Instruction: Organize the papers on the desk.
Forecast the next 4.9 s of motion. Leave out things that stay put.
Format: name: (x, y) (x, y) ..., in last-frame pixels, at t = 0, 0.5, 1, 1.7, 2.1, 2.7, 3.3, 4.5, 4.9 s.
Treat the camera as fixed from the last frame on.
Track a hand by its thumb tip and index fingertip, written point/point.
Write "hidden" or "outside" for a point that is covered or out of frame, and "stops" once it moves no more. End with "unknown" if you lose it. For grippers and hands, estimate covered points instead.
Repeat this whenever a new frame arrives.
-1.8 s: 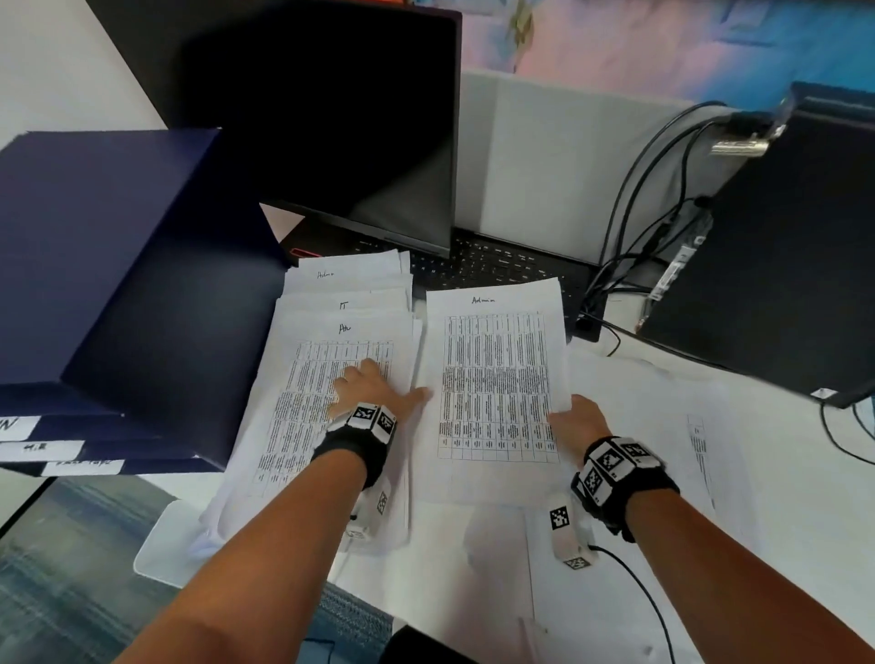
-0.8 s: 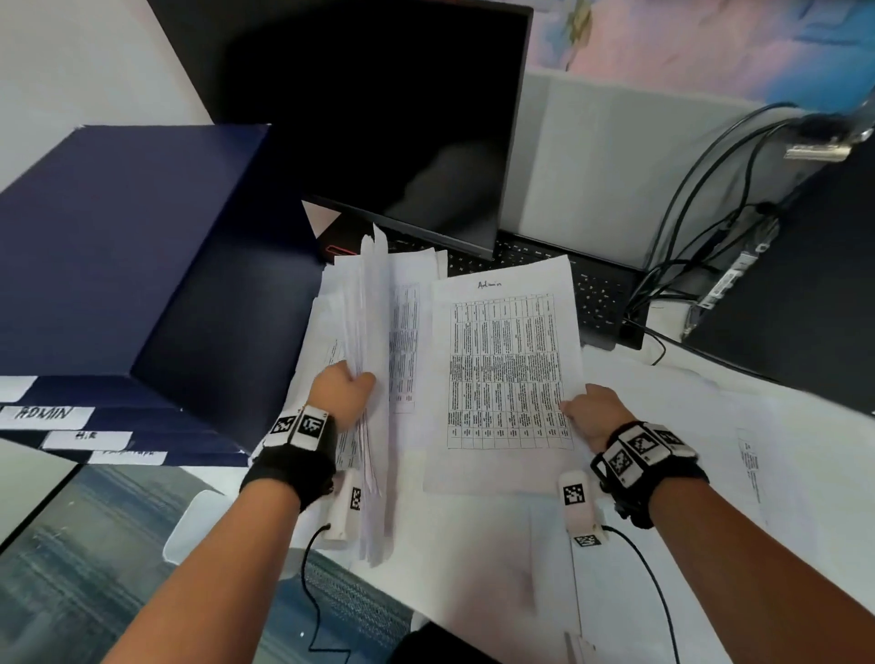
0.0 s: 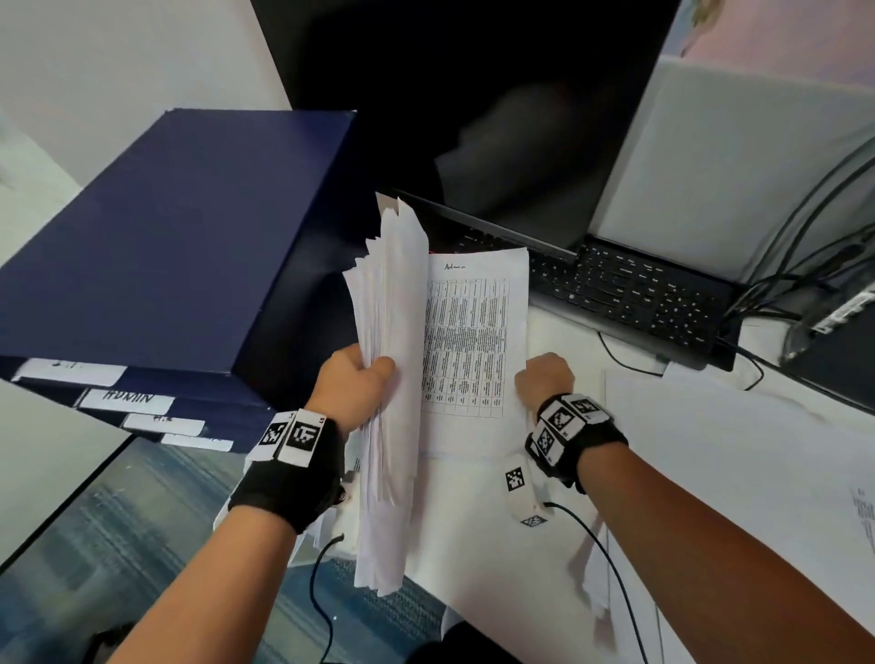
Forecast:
thick stack of printed papers: (392, 390) (433, 398) (423, 409) stops
blank white sheets: (745, 507) (745, 507) (745, 507) (821, 607) (858, 630) (870, 634) outside outside outside
left hand: (384, 356)/(388, 367) (436, 371)/(422, 386) (544, 426)/(488, 405) (660, 489)/(658, 471) (677, 509)/(700, 494) (674, 493)/(662, 473) (695, 454)/(692, 451) (724, 379)/(698, 332) (748, 354)/(751, 326)
right hand: (528, 380)/(530, 377) (511, 378)/(512, 364) (701, 435)/(685, 428) (814, 518)/(829, 493) (819, 518)/(828, 510) (828, 518)/(837, 520) (850, 479)/(838, 480) outside outside

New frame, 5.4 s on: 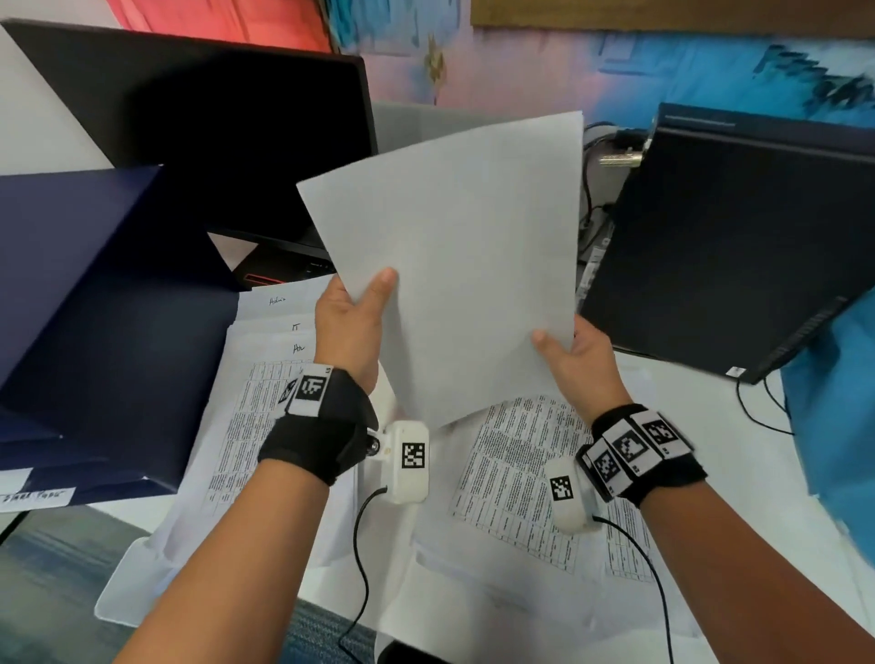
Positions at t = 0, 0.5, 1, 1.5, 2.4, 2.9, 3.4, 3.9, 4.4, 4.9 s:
thick stack of printed papers: (260, 418) (260, 418) (260, 418) (276, 421) (254, 409) (278, 421) stops
blank white sheets: (458, 267) (449, 397) (456, 408) (430, 388) (315, 383) hidden hidden hidden hidden hidden
printed sheets headed HR: (520, 486) (520, 486) (520, 486) (520, 486) (520, 486) (520, 486) (527, 465) (559, 471) (561, 499) (558, 502)
left hand: (390, 272)/(386, 255) (351, 378)/(353, 373) (346, 419)/(319, 411) (271, 417)/(275, 424) (232, 397)/(247, 398) (351, 412)/(322, 426) (457, 441)/(438, 431) (478, 497)/(504, 507) (487, 468)/(462, 422) (478, 435)/(458, 398)
right hand: (535, 329)/(536, 313) (512, 407)/(510, 399) (516, 422)/(526, 411) (485, 407)/(490, 398) (335, 405)/(332, 400) (430, 406)/(423, 395) (597, 454)/(605, 450) (620, 463)/(611, 452) (608, 469)/(611, 467) (631, 487)/(621, 476)

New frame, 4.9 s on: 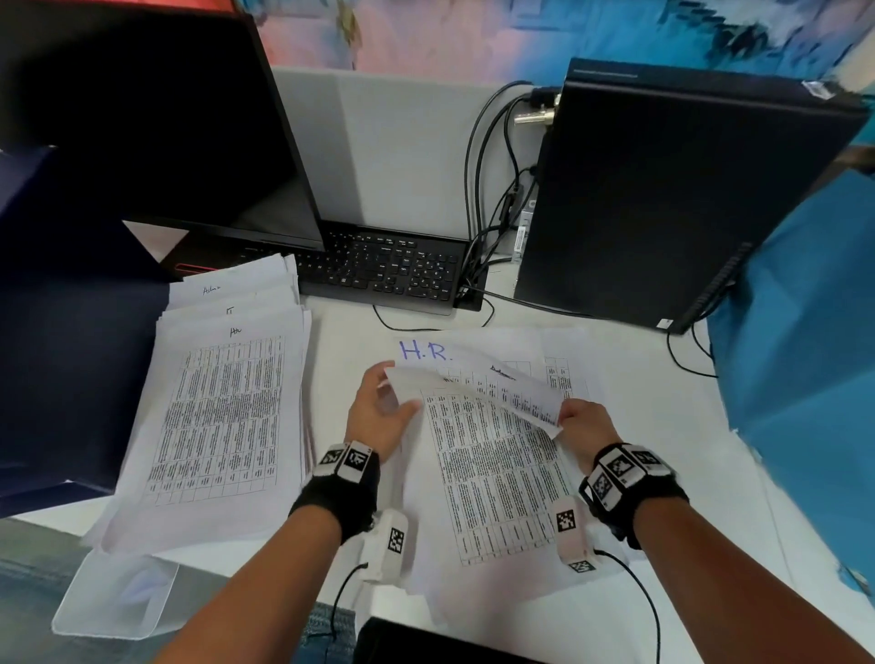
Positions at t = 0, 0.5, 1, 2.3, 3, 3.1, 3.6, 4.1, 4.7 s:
printed sheets headed HR: (492, 459) (491, 457) (473, 423) (311, 324) (213, 421) stops
printed sheet headed IT: (563, 376) (563, 376) (563, 376) (563, 376) (563, 376) (563, 376) (563, 376) (563, 376) (546, 443)
left hand: (418, 405)/(397, 370) (418, 407)/(401, 383) (412, 399)/(391, 392) (252, 321)/(214, 317) (148, 435)/(168, 415) (160, 436)/(166, 421) (220, 415)/(192, 393) (410, 392)/(399, 378) (469, 441)/(496, 416)
right hand: (569, 439)/(557, 430) (544, 425)/(537, 411) (527, 400)/(521, 378) (405, 339)/(393, 326) (297, 429)/(295, 426) (296, 430)/(292, 428) (340, 408)/(342, 409) (521, 406)/(531, 410) (588, 410)/(595, 403)

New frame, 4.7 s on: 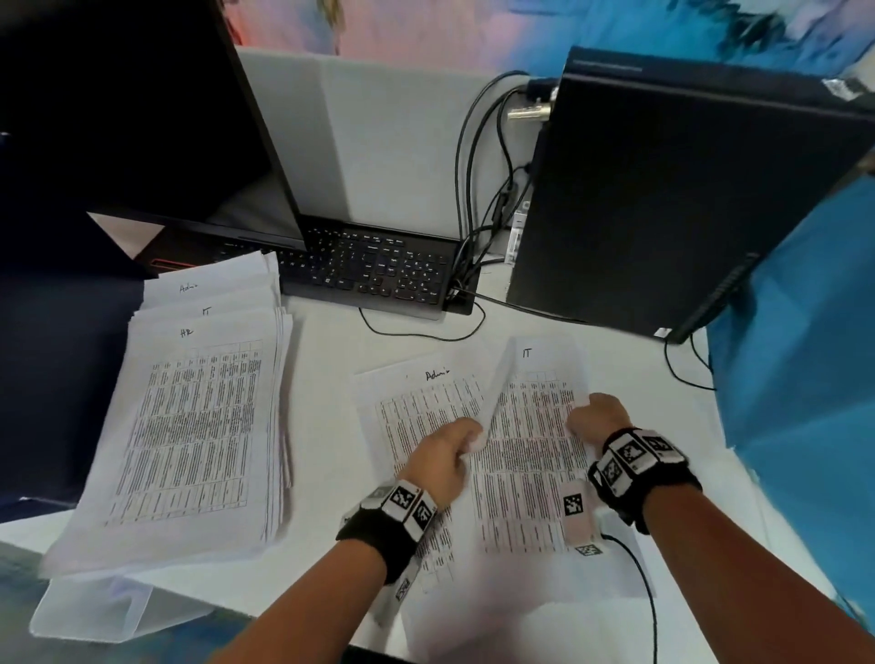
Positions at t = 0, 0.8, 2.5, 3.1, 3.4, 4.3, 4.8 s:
thick stack of printed papers: (191, 418) (191, 418) (170, 425) (117, 424) (164, 415) (184, 420) (184, 420)
printed sheet headed IT: (533, 465) (516, 485) (337, 392) (193, 398) (196, 402) hidden hidden
printed sheets headed Admin: (417, 438) (417, 438) (417, 438) (417, 438) (417, 438) (447, 482) (456, 525)
left hand: (454, 457)/(483, 431) (371, 425)/(367, 398) (148, 414)/(162, 415) (72, 397)/(89, 401) (128, 400)/(146, 409) (358, 425)/(344, 411) (390, 444)/(355, 404)
right hand: (580, 424)/(587, 415) (557, 413)/(549, 424) (404, 395)/(399, 391) (273, 387)/(262, 376) (245, 394)/(239, 390) (514, 438)/(527, 424) (526, 450)/(509, 445)

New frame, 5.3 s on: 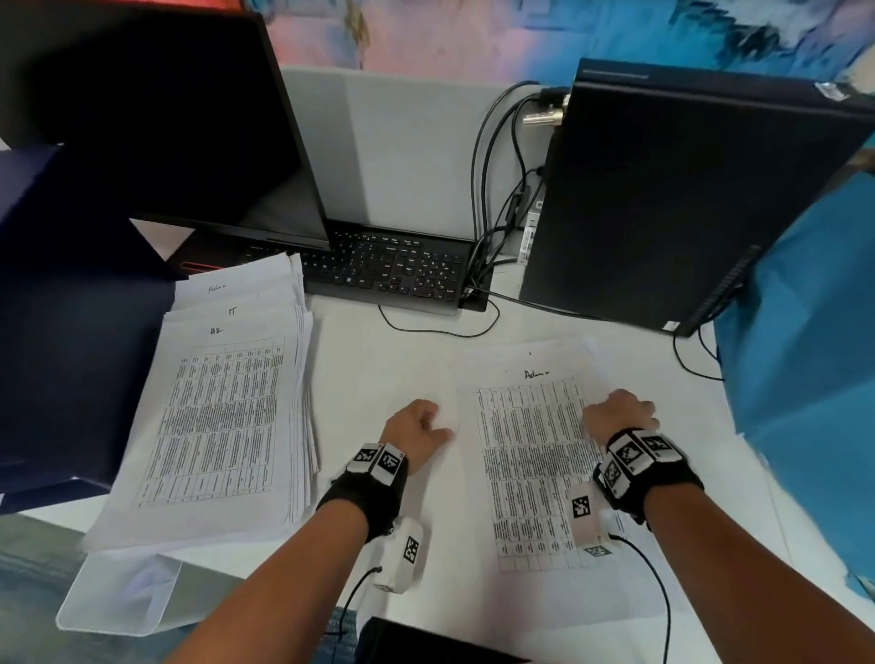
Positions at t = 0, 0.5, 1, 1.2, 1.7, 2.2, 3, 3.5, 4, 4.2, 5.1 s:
thick stack of printed papers: (219, 411) (219, 411) (219, 411) (219, 411) (219, 411) (219, 411) (219, 411) (212, 404) (220, 407) (219, 403) (142, 408)
printed sheets headed Admin: (540, 472) (513, 473) (451, 383) (427, 295) (390, 275) (336, 360) (385, 353) (383, 358) (382, 363) (383, 362) (267, 346)
left hand: (448, 428)/(436, 409) (461, 432)/(446, 412) (397, 353)/(385, 344) (362, 287)/(360, 276) (329, 282)/(311, 259) (258, 348)/(256, 341) (309, 385)/(265, 367) (257, 377)/(275, 333) (313, 384)/(279, 361) (293, 378)/(277, 367) (133, 359)/(115, 365)
right hand: (600, 423)/(612, 412) (569, 421)/(563, 410) (516, 349)/(515, 347) (501, 285)/(501, 276) (470, 307)/(472, 277) (417, 363)/(411, 361) (453, 380)/(453, 374) (455, 380)/(453, 376) (453, 382)/(456, 376) (451, 382)/(455, 378) (354, 356)/(351, 354)

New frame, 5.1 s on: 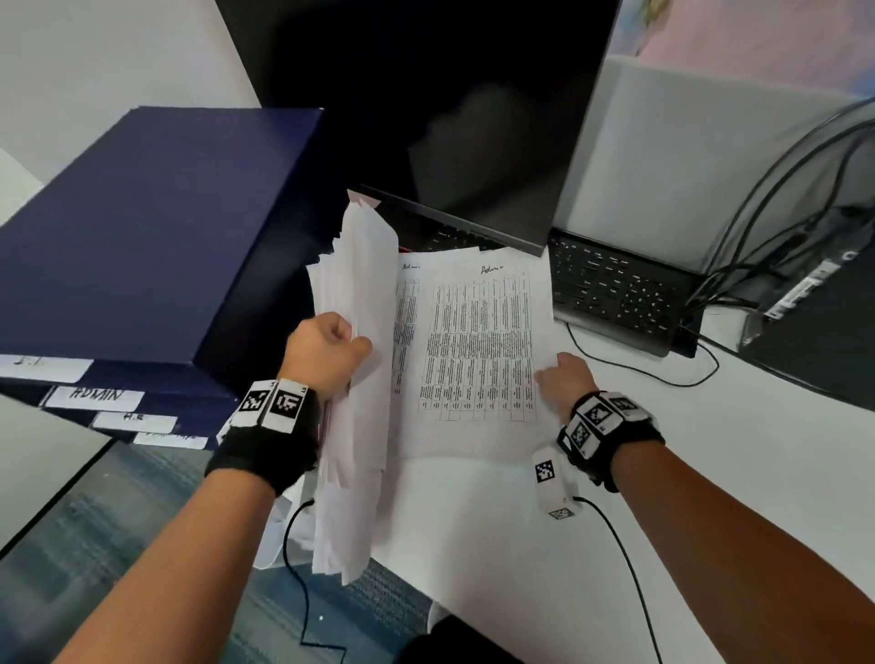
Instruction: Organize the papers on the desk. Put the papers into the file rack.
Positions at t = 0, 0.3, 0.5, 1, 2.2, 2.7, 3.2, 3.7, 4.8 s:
thick stack of printed papers: (355, 390) (354, 385) (377, 389) (407, 394) (416, 404) stops
printed sheets headed HR: hidden hidden hidden (402, 413) (416, 427) (416, 427) (416, 431) (418, 434) (652, 362)
printed sheets headed Admin: (476, 352) (438, 343) (439, 345) hidden hidden hidden hidden hidden hidden
left hand: (361, 341)/(349, 346) (357, 338)/(347, 344) (381, 345)/(372, 352) (491, 391)/(451, 330) (393, 446)/(385, 406) (404, 456)/(383, 403) (406, 453)/(383, 393) (404, 456)/(382, 406) (579, 349)/(563, 313)
right hand: (546, 377)/(542, 375) (489, 365)/(492, 355) (476, 369)/(476, 356) (512, 380)/(496, 368) (479, 350)/(476, 328) (449, 343)/(468, 310) (457, 344)/(457, 328) (458, 356)/(456, 350) (740, 374)/(761, 324)

